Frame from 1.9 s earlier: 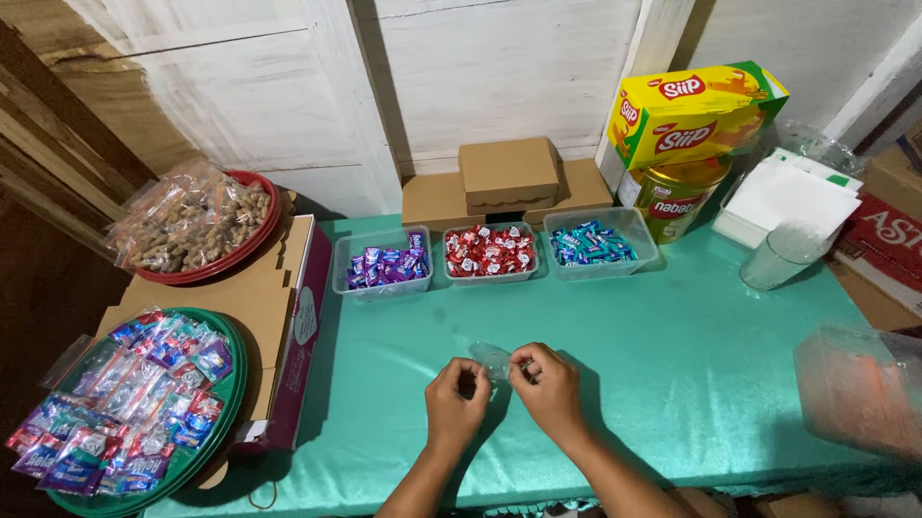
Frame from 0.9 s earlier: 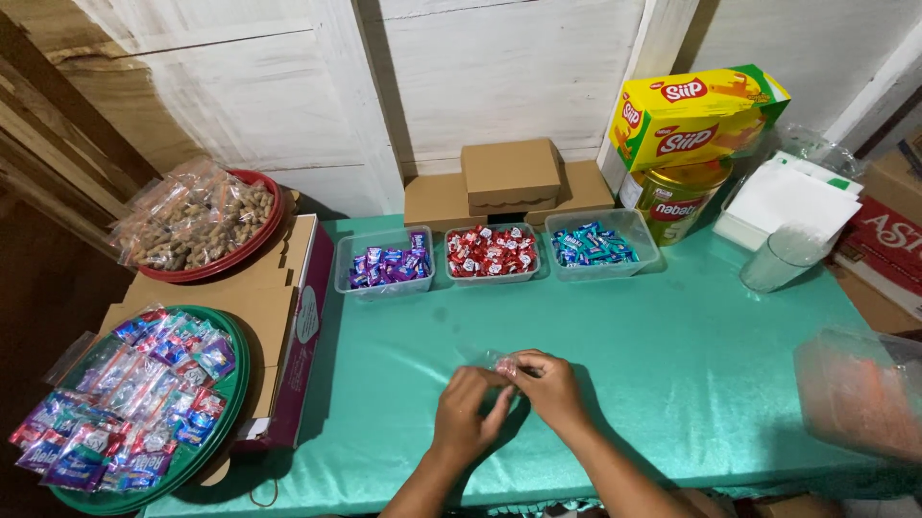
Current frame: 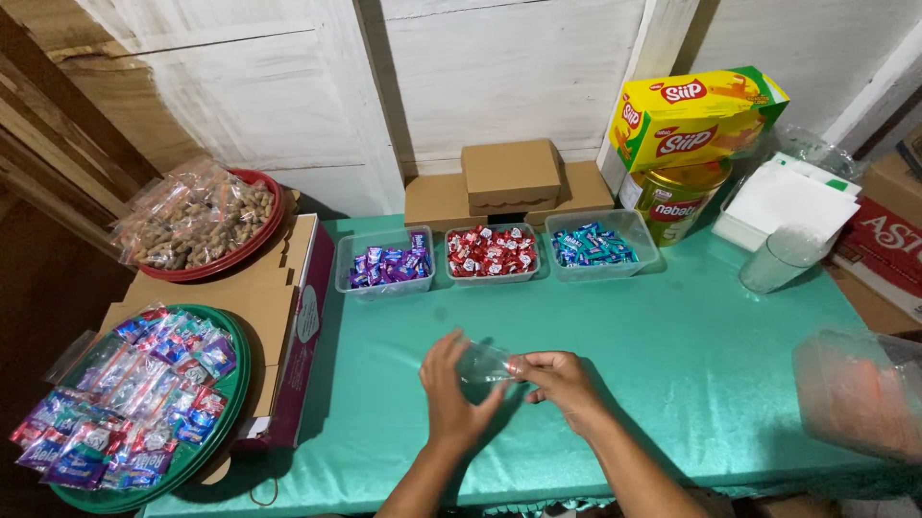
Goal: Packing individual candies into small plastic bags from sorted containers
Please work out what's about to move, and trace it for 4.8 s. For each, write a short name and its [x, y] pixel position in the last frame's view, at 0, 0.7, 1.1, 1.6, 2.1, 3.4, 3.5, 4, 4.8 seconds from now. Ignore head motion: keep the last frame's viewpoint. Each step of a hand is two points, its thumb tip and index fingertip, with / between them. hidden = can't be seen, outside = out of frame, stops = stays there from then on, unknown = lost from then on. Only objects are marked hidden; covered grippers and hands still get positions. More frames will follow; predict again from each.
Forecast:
small clear zip bag: [487, 364] [496, 372] [491, 373] [495, 373] [501, 390] [496, 391] [487, 390] [485, 399] [498, 383]
left hand: [506, 384]/[469, 341] [509, 386]/[494, 355] [501, 384]/[493, 351] [499, 387]/[501, 356] [501, 387]/[507, 366] [498, 391]/[503, 373] [501, 390]/[497, 382] [496, 399]/[487, 400] [496, 395]/[498, 363]
right hand: [515, 369]/[509, 369] [514, 380]/[508, 379] [518, 386]/[511, 374] [516, 377]/[511, 373] [519, 378]/[515, 374] [411, 274]/[407, 259] [400, 269]/[391, 257] [396, 281]/[391, 265] [462, 286]/[464, 281]

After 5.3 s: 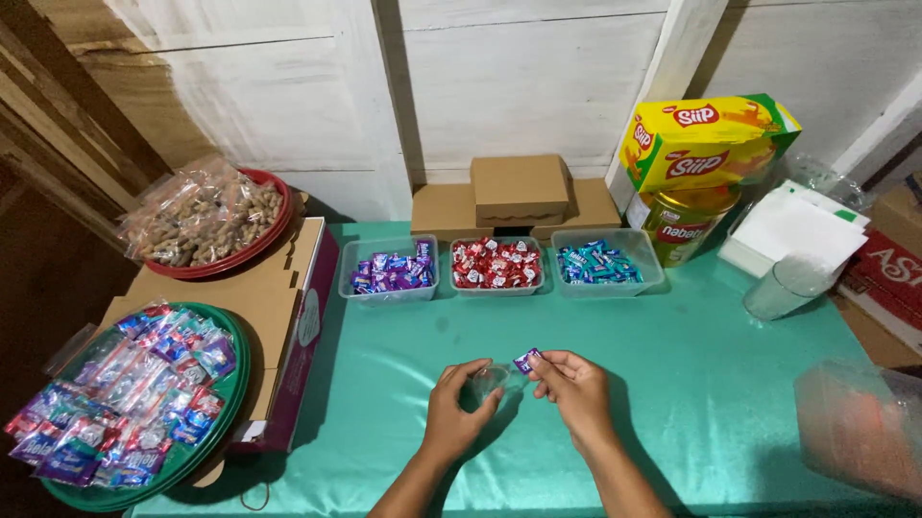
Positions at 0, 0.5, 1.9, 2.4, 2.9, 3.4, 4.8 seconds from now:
purple wrapped candy: [527, 361] [522, 358] [487, 400] hidden hidden hidden [485, 399]
teal wrapped candy: hidden hidden hidden hidden hidden [596, 241] [507, 373]
left hand: [498, 397]/[489, 364] [501, 400]/[488, 358] [503, 402]/[493, 365] [480, 399]/[472, 366] [482, 399]/[472, 368] [494, 392]/[483, 362] [508, 400]/[493, 361]
right hand: [537, 364]/[534, 360] [535, 360]/[528, 362] [521, 371]/[513, 361] [622, 239]/[620, 224] [608, 235]/[605, 237] [593, 246]/[597, 241] [522, 375]/[523, 376]

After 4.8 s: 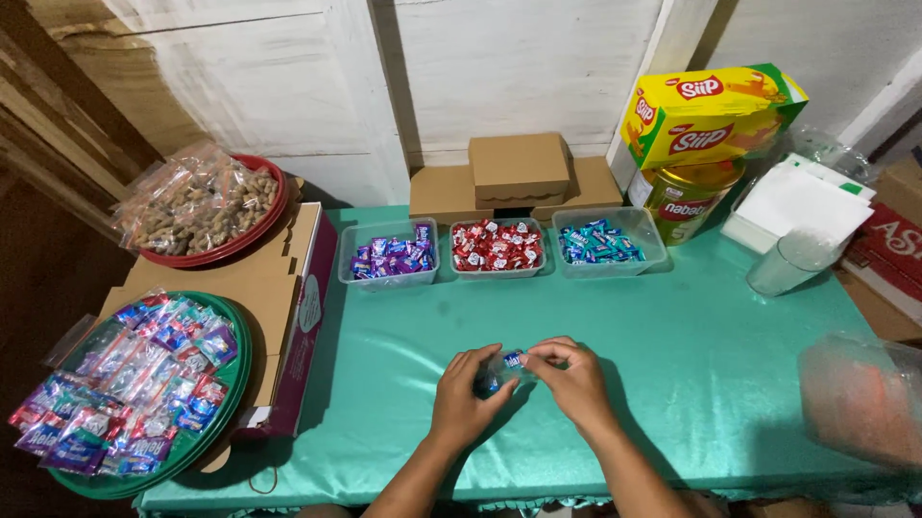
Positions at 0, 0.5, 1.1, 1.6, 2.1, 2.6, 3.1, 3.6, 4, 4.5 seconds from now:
teal wrapped candy: [511, 360] [500, 369] [486, 382] [485, 375] [484, 374] [485, 376] [479, 376] [484, 382] [488, 387] [491, 390]
red and white wrapped candy: hidden hidden hidden hidden hidden [530, 233] [525, 347] [520, 349] [509, 365] [496, 377]
right hand: [527, 362]/[527, 363] [504, 375]/[500, 372] [529, 319]/[530, 300] [513, 248]/[515, 233] [520, 245]/[515, 238] [532, 240]/[529, 233] [540, 349]/[537, 337] [537, 351]/[532, 339] [519, 368]/[524, 361] [505, 380]/[501, 374]

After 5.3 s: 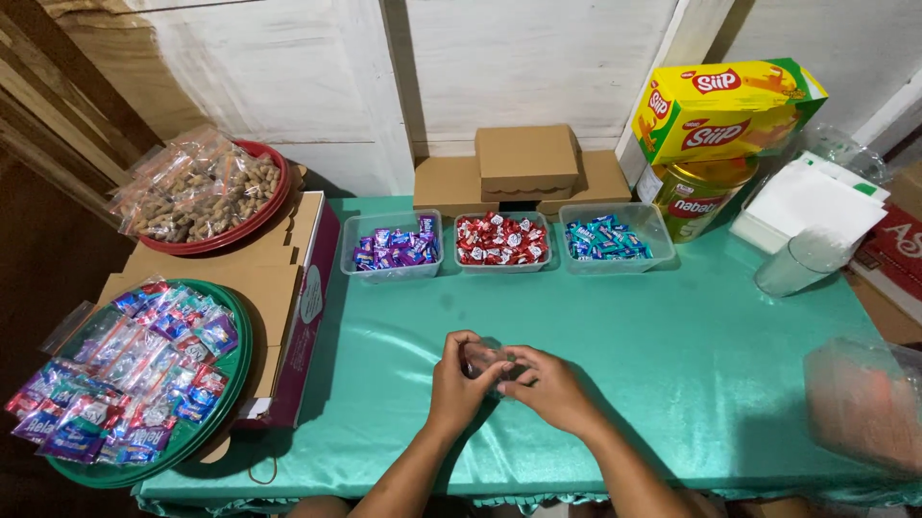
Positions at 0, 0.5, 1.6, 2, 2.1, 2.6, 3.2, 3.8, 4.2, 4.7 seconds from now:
small clear zip bag: [487, 361] [501, 360] [508, 350] [504, 351] [506, 351] [509, 351] [509, 350] [510, 359] [506, 365] [509, 379]
teal wrapped candy: [503, 378] [508, 376] [514, 365] [514, 360] [516, 360] [519, 361] [522, 360] [516, 372] [512, 376] [513, 385]
red and white wrapped candy: hidden hidden [494, 357] [492, 356] [493, 355] [495, 357] [499, 373] [496, 385] [494, 393] [494, 396]
left hand: [506, 368]/[477, 342] [494, 359]/[491, 335] [497, 364]/[488, 333] [500, 368]/[490, 330] [500, 366]/[488, 329] [504, 373]/[490, 327] [496, 360]/[478, 320] [499, 373]/[515, 358] [499, 364]/[509, 350] [499, 374]/[509, 350]
right hand: [507, 394]/[503, 353] [512, 368]/[511, 355] [516, 388]/[506, 351] [519, 375]/[515, 342] [519, 377]/[516, 339] [515, 374]/[506, 355] [509, 370]/[506, 352] [506, 385]/[497, 375] [502, 390]/[496, 378] [524, 355]/[519, 351]

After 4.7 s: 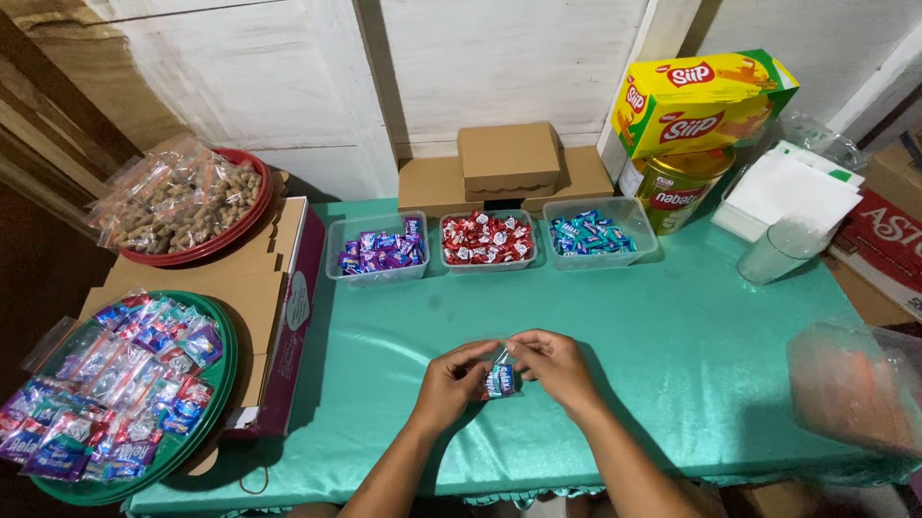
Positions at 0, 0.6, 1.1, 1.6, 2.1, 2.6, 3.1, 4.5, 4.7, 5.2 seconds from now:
small clear zip bag: [498, 374] [498, 375] [495, 381] [493, 387] [495, 381] [500, 366] [501, 364] [479, 360] [487, 361] [504, 361]
red and white wrapped candy: [484, 391] [485, 394] [480, 398] [480, 404] [483, 397] [490, 380] [489, 377] hidden hidden [523, 371]
left hand: [488, 370]/[497, 345] [489, 372]/[498, 349] [489, 362]/[493, 357] [489, 362]/[493, 366] [489, 360]/[493, 361] [481, 356]/[486, 353] [477, 353]/[484, 350] [474, 353]/[483, 350] [475, 357]/[489, 349] [479, 351]/[487, 351]
right hand: [512, 349]/[508, 345] [511, 350]/[505, 346] [503, 358]/[498, 355] [502, 364]/[496, 361] [507, 357]/[502, 353] [522, 350]/[515, 345] [523, 348]/[516, 346] [484, 361]/[483, 347] [496, 358]/[491, 341] [518, 347]/[512, 335]

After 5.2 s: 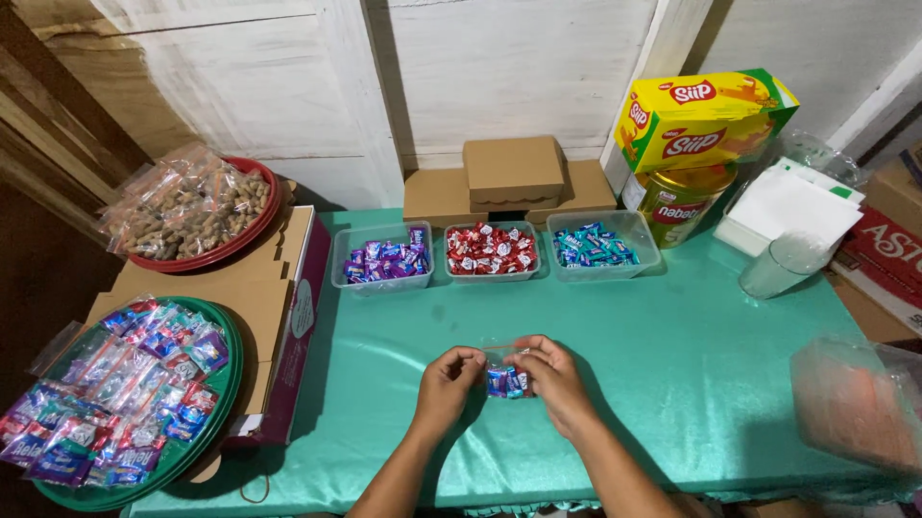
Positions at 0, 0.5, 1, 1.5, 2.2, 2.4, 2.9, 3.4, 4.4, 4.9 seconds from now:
small clear zip bag: [504, 371] [504, 385] [504, 375] [505, 367] [500, 350] [499, 350] [493, 345] [496, 349] [496, 357] [502, 364]
purple wrapped candy: [496, 383] [497, 395] [496, 388] [501, 383] [486, 361] [488, 361] [486, 362] [486, 359] [486, 359] [490, 365]
teal wrapped candy: [511, 383] [511, 399] [511, 388] [507, 379] [501, 369] [504, 362] [502, 364] [503, 360] [503, 362] [509, 365]
red and white wrapped candy: [523, 381] [522, 401] [521, 387] [519, 383] [514, 363] [515, 353] [513, 358] [513, 355] [516, 353] [522, 368]
left hand: [480, 361]/[488, 361] [487, 367]/[493, 368] [480, 361]/[487, 362] [486, 366]/[485, 346] [488, 371]/[484, 343] [481, 363]/[465, 338] [491, 373]/[493, 353] [491, 375]/[490, 345] [487, 367]/[484, 355] [501, 384]/[487, 353]
right hand: [518, 358]/[513, 345] [498, 372]/[493, 362] [509, 364]/[508, 357] [522, 351]/[514, 351] [507, 372]/[503, 360] [510, 365]/[523, 352] [510, 368]/[500, 352] [511, 370]/[504, 340] [512, 364]/[511, 354] [518, 358]/[514, 354]

